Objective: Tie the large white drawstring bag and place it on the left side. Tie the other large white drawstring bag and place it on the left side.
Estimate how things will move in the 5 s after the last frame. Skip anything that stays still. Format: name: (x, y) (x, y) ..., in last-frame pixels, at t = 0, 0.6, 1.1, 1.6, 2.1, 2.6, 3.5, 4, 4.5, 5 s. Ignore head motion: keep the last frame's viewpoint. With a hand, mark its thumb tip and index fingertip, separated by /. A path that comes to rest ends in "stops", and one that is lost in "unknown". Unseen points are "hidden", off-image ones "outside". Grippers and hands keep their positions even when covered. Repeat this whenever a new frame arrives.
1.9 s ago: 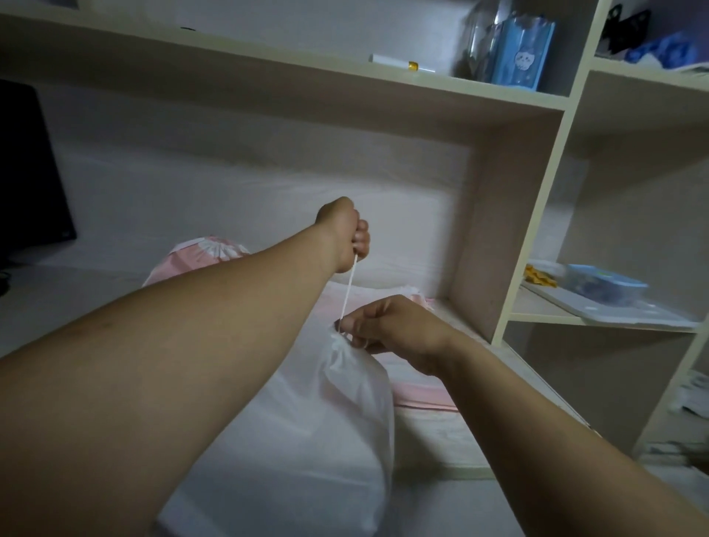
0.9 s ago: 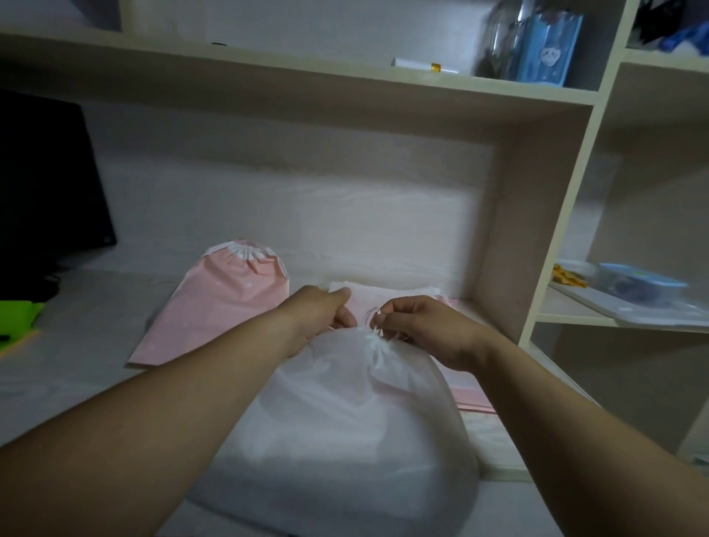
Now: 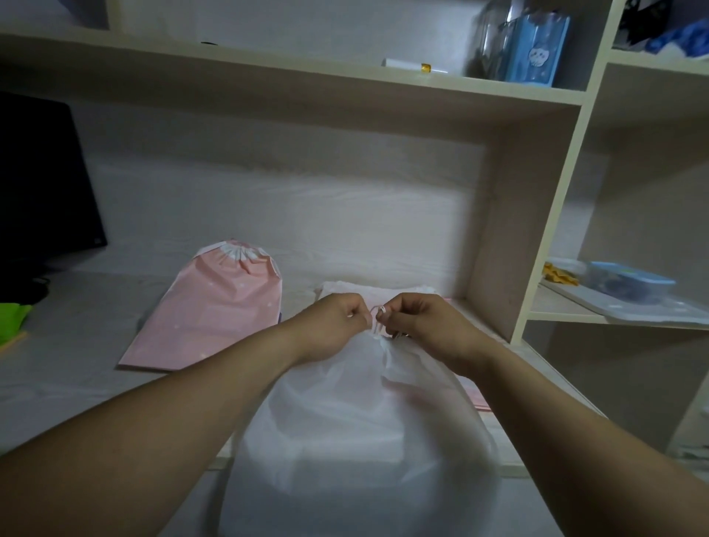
large white drawstring bag: (360, 437) (366, 436) (377, 445) (384, 446) (373, 434) (372, 440) (346, 393) (251, 324) (236, 334) (206, 319)
left hand: (366, 318)/(368, 329) (387, 331)/(382, 331) (386, 335)/(379, 340) (385, 330)/(373, 337) (351, 331)/(342, 342) (362, 300)/(354, 326) (328, 271)/(327, 297) (224, 233)/(206, 245) (243, 277)/(239, 244) (278, 275)/(279, 263)
right hand: (380, 313)/(382, 323) (387, 323)/(386, 321) (383, 320)/(383, 325) (381, 319)/(382, 325) (396, 331)/(397, 334) (401, 334)/(404, 350) (393, 311)/(390, 328) (312, 257)/(308, 281) (277, 265)/(284, 286) (327, 274)/(332, 296)

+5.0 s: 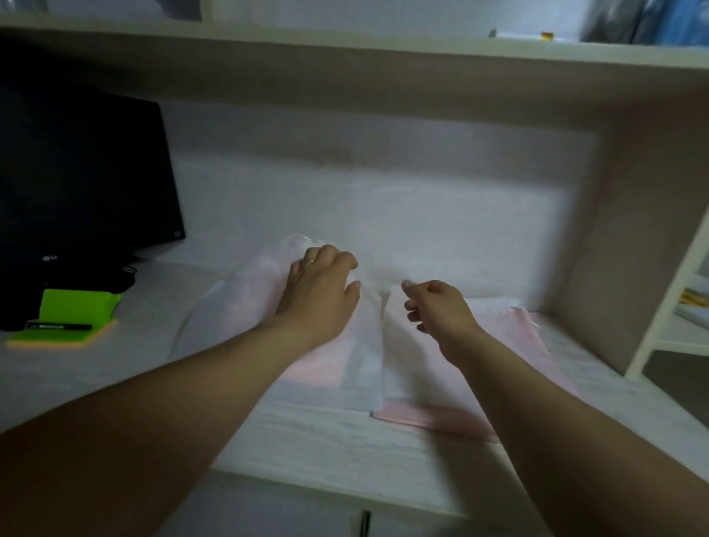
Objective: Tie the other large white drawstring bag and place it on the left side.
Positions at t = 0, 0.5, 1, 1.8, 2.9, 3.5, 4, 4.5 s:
large white drawstring bag with labels: (443, 365) (443, 365) (443, 365) (521, 350) (499, 439) (498, 433) (499, 440) (501, 480)
left hand: (356, 281)/(355, 267) (446, 342)/(435, 321) (427, 322)/(389, 300) (459, 285)/(452, 311) (431, 304)/(440, 308) (413, 287)/(438, 294) (367, 280)/(381, 298) (325, 291)/(323, 298)
right hand: (408, 282)/(412, 307) (522, 340)/(501, 329) (498, 322)/(508, 327) (578, 253)/(566, 250) (563, 325)/(540, 334) (562, 318)/(545, 317) (592, 339)/(601, 341) (632, 371)/(657, 376)

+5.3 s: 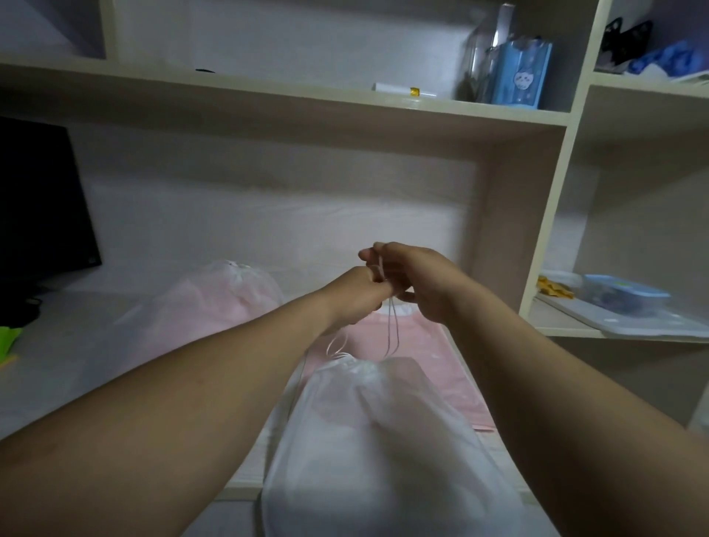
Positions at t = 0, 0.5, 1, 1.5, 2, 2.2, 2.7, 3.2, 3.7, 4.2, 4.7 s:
large white drawstring bag with labels: (382, 448) (375, 446) (369, 451) (355, 463) (369, 453) (367, 452) (372, 456) (380, 459) (382, 463) (379, 470) (371, 464)
left hand: (402, 276)/(401, 292) (354, 257)/(348, 268) (330, 236)/(331, 274) (341, 255)/(346, 250) (361, 302)/(354, 324) (338, 331)/(340, 345) (382, 324)/(375, 348) (358, 347)/(357, 353) (362, 336)/(364, 343) (367, 339)/(369, 347) (360, 350)/(359, 335)
right hand: (378, 248)/(360, 256) (376, 319)/(364, 334) (364, 342)/(363, 350) (349, 345)/(336, 364) (368, 344)/(358, 358) (363, 346)/(355, 360) (373, 345)/(375, 359) (377, 347)/(378, 356) (375, 347)/(379, 362) (359, 364)/(375, 373) (383, 355)/(372, 365)

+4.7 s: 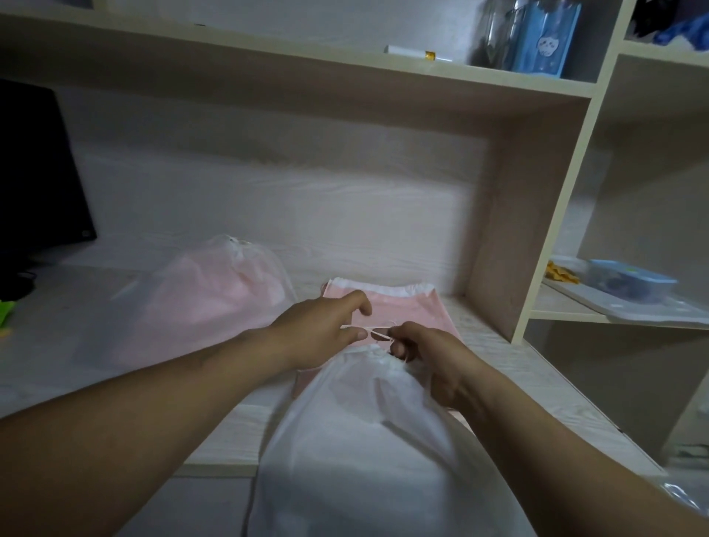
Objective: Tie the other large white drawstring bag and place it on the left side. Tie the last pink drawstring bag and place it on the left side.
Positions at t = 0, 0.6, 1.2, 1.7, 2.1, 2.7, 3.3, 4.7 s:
large white drawstring bag with labels: (377, 443) (379, 443) (406, 441) (419, 445) (417, 454) (405, 444) (360, 447) (205, 271)
left hand: (366, 330)/(366, 315) (362, 311)/(360, 323) (378, 315)/(379, 333) (395, 338)/(392, 336) (395, 344)/(381, 349) (348, 323)/(335, 335) (361, 320)/(351, 348) (264, 248)/(273, 241)
right hand: (390, 335)/(379, 345) (393, 328)/(385, 330) (390, 324)/(384, 324) (398, 333)/(391, 328) (393, 332)/(391, 333) (418, 326)/(422, 333) (390, 314)/(401, 345) (295, 247)/(311, 254)

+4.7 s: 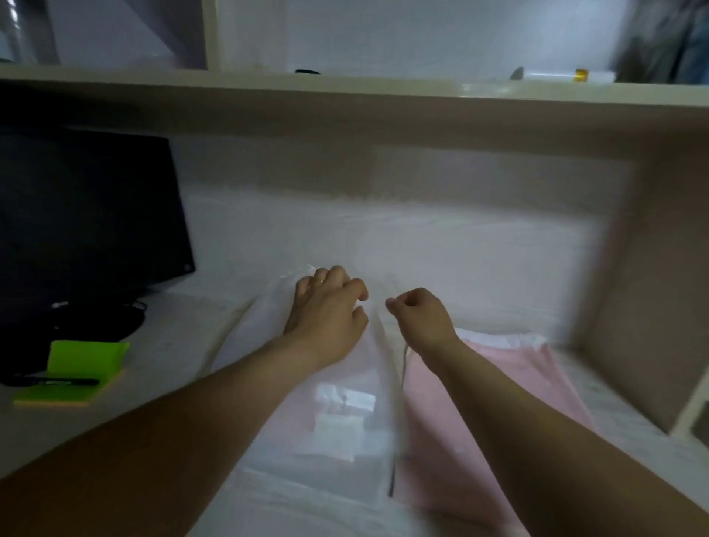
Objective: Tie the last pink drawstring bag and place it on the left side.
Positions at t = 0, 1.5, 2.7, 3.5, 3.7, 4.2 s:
large white drawstring bag with labels: (321, 393) (318, 369) stops
pink drawstring bag: (476, 421) (558, 423) (529, 485) (534, 501) (530, 502) (546, 508)
left hand: (359, 306)/(367, 296) (453, 336)/(465, 336) (432, 346)/(446, 347) (436, 333)/(441, 333) (423, 333)/(432, 328) (411, 312)/(415, 330)
right hand: (390, 302)/(412, 314) (577, 330)/(590, 367) (571, 385)/(553, 394) (582, 368)/(560, 377) (576, 368)/(564, 378) (605, 371)/(623, 386)

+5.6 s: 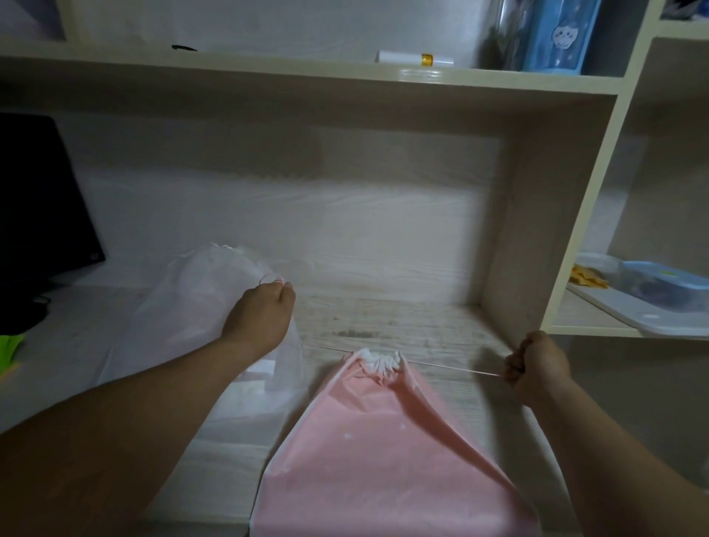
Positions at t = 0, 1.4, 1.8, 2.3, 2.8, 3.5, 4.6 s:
left hand: (285, 281)/(283, 297) (389, 339)/(378, 365) (401, 340)/(398, 361) (369, 342)/(378, 349) (364, 347)/(368, 361) (419, 326)/(421, 335) (404, 359)/(398, 372)
right hand: (526, 344)/(536, 348) (406, 353)/(412, 371) (399, 351)/(404, 363) (406, 355)/(400, 352) (407, 352)/(399, 355) (398, 359)/(395, 373) (417, 370)/(404, 371)

